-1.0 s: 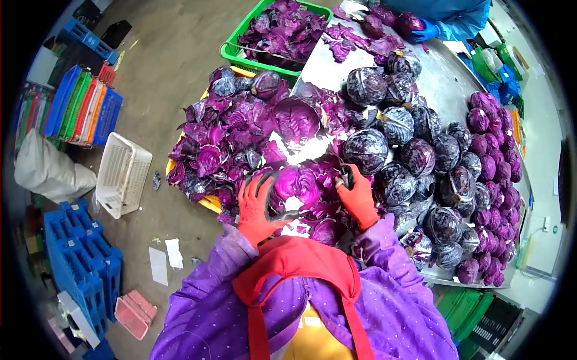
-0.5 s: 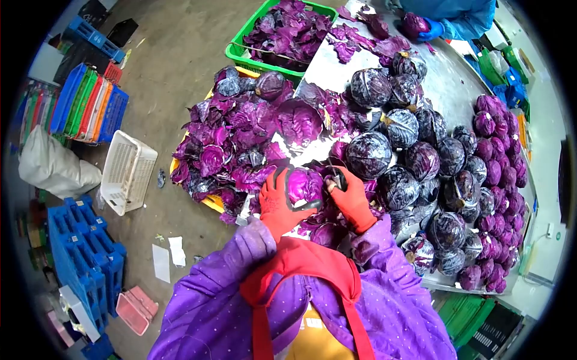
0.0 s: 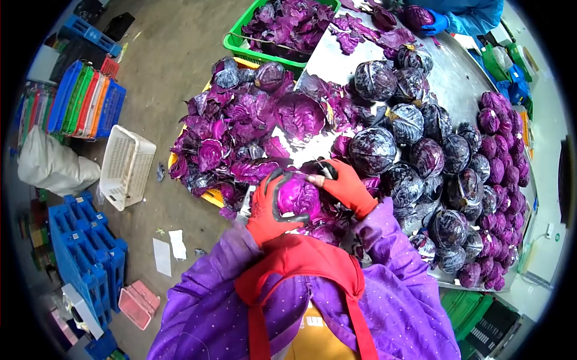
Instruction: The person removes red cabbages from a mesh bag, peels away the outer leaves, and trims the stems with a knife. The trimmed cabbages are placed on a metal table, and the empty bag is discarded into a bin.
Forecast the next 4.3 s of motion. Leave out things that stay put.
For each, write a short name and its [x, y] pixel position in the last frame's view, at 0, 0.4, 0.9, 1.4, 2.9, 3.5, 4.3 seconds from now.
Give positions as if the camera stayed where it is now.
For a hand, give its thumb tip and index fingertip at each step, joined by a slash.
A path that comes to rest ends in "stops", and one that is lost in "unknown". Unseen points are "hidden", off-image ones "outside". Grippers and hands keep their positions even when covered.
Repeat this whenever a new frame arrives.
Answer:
bright purple red cabbage: [298, 197] [296, 194] [287, 200] [278, 201] [260, 183] [221, 156] [310, 198]
black-handled knife: [326, 168] [319, 162] [321, 169] [319, 189] [306, 176] [332, 201] [413, 201]
left hand: [303, 221]/[285, 174] [303, 217]/[283, 177] [294, 221]/[270, 177] [283, 214]/[262, 175] [233, 198]/[232, 169] [189, 167]/[196, 146] [312, 171]/[347, 180]
right hand: [314, 178]/[316, 169] [316, 168]/[321, 164] [315, 178]/[318, 178] [312, 201]/[313, 178] [299, 186]/[302, 168] [322, 215]/[322, 203] [389, 224]/[391, 209]

